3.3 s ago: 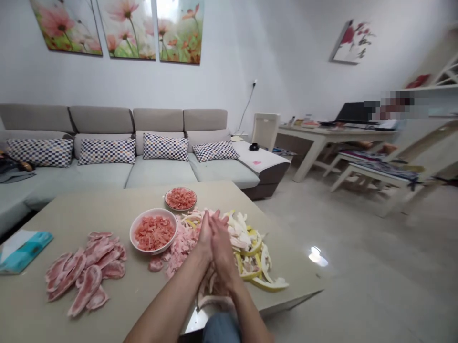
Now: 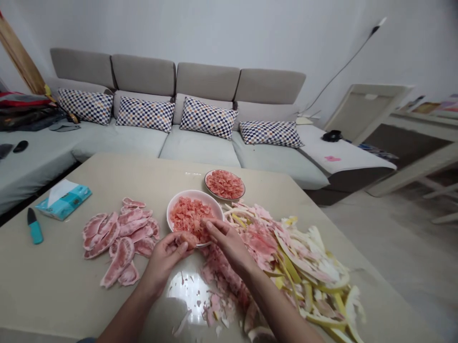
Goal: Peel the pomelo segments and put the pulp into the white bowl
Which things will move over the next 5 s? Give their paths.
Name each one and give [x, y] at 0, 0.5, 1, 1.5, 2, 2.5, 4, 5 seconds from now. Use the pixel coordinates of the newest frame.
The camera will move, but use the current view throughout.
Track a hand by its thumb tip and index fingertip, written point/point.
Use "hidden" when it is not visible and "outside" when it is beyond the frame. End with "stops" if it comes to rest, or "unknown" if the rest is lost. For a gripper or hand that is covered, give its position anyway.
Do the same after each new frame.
left hand: [189, 243]/[189, 236] [187, 241]/[188, 236] [188, 242]/[188, 239] [189, 241]/[188, 239] [187, 238]/[187, 235] [186, 231]/[185, 230] [186, 234]/[183, 232] [189, 239]/[187, 235]
right hand: [207, 224]/[200, 221] [191, 246]/[191, 237] [192, 245]/[189, 245] [194, 245]/[188, 242] [188, 240]/[189, 239] [195, 218]/[198, 234] [191, 230]/[189, 232] [188, 227]/[188, 238]

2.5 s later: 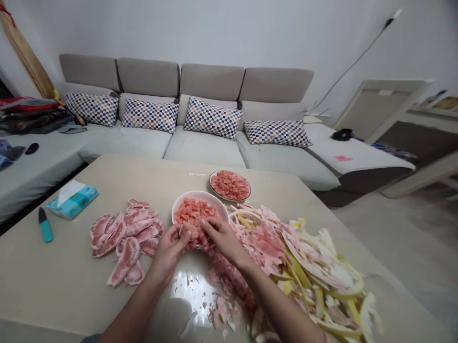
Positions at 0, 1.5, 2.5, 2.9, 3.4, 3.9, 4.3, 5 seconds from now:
right hand: [200, 219]/[203, 235] [196, 231]/[194, 233] [194, 228]/[194, 239] [205, 219]/[205, 235] [207, 218]/[203, 214] [201, 224]/[197, 225] [205, 222]/[199, 216] [204, 224]/[200, 222]

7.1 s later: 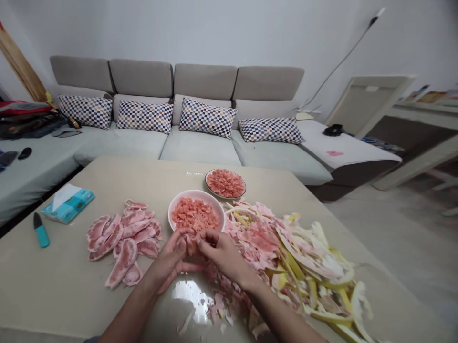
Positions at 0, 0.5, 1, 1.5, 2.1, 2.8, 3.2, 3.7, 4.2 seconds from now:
pink pomelo segment: [190, 245] [189, 247] [184, 237] [181, 236] [185, 240] [185, 242] [187, 243] [188, 243] [188, 247]
left hand: [188, 240]/[192, 234] [185, 237]/[188, 233] [173, 230]/[176, 220] [181, 235]/[178, 220] [185, 239]/[181, 223] [179, 238]/[181, 232] [185, 245]/[181, 230] [183, 244]/[180, 233] [189, 245]/[188, 244]
right hand: [196, 241]/[196, 249] [194, 240]/[195, 250] [195, 235]/[197, 247] [190, 241]/[187, 241] [196, 238]/[198, 249] [201, 236]/[203, 245] [201, 235]/[200, 244] [204, 232]/[205, 239] [201, 237]/[200, 243]

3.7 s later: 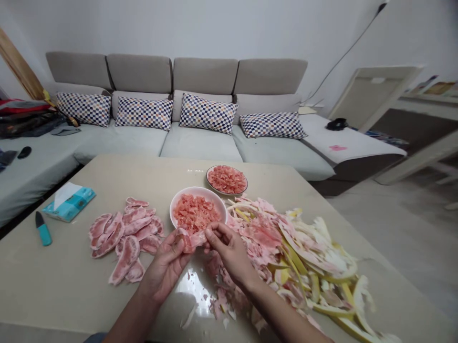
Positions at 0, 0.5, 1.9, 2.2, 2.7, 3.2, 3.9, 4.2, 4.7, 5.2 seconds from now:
pink pomelo segment: [190, 240] [190, 244] [179, 243] [181, 241] [188, 238] [189, 234] [192, 222] [190, 225] [181, 219] [191, 224]
left hand: [185, 241]/[182, 230] [191, 242]/[190, 241] [173, 233]/[181, 238] [175, 231]/[183, 236] [192, 241]/[189, 230] [192, 237]/[189, 229] [196, 227]/[194, 217] [195, 229]/[196, 220] [189, 222]/[186, 214] [195, 228]/[194, 217]
right hand: [206, 229]/[207, 236] [203, 234]/[202, 240] [221, 262]/[224, 274] [198, 266]/[196, 240] [199, 243]/[195, 234] [197, 240]/[194, 231] [208, 220]/[199, 216] [210, 225]/[199, 221] [212, 222]/[203, 219] [206, 225]/[198, 219]

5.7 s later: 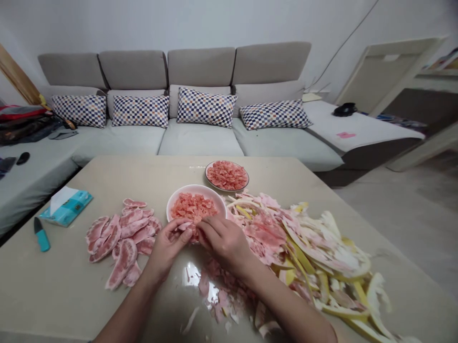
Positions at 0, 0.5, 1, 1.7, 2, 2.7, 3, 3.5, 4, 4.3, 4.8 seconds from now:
pink pomelo segment: [187, 227] [185, 222] [178, 213] [192, 220] [187, 217] [184, 220] [192, 222] [191, 221] [191, 221] [192, 221] [194, 223]
left hand: [192, 230]/[191, 221] [192, 226]/[191, 218] [188, 212]/[188, 205] [199, 220]/[201, 214] [196, 217]/[197, 210] [196, 219]/[195, 214] [199, 222]/[199, 216] [197, 221]/[197, 215] [197, 221]/[196, 217] [196, 222]/[198, 218] [197, 225]/[201, 219]
right hand: [200, 229]/[197, 229] [198, 222]/[195, 224] [211, 213]/[204, 210] [203, 219]/[199, 219] [218, 209]/[215, 212] [229, 235]/[223, 218] [203, 226]/[200, 218] [203, 225]/[199, 219] [206, 224]/[204, 225] [209, 226]/[205, 225] [207, 223]/[203, 218]

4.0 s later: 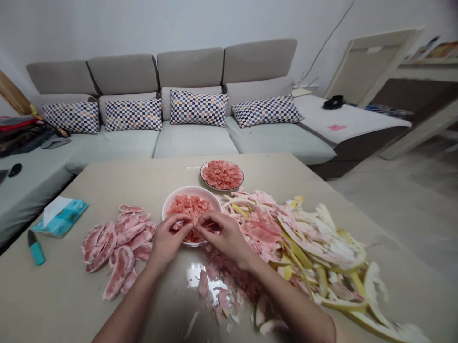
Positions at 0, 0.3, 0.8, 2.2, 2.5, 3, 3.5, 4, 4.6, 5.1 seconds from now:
pink pomelo segment: [185, 224] [186, 224] [189, 226] [186, 226] [180, 225] [186, 227] [185, 232] [179, 230] [185, 228] [180, 233]
left hand: [191, 223]/[191, 220] [190, 225]/[192, 220] [191, 228]/[195, 221] [188, 227]/[192, 221] [187, 222]/[187, 218] [191, 226]/[195, 222] [192, 230]/[197, 230] [191, 227]/[193, 224] [195, 228]/[196, 219] [191, 230]/[195, 231]
right hand: [200, 226]/[198, 227] [203, 228]/[200, 228] [201, 226]/[197, 220] [205, 221]/[199, 222] [203, 222]/[198, 224] [198, 225]/[193, 224] [198, 227]/[196, 229] [215, 216]/[211, 220] [205, 222]/[203, 228] [206, 222]/[202, 223]

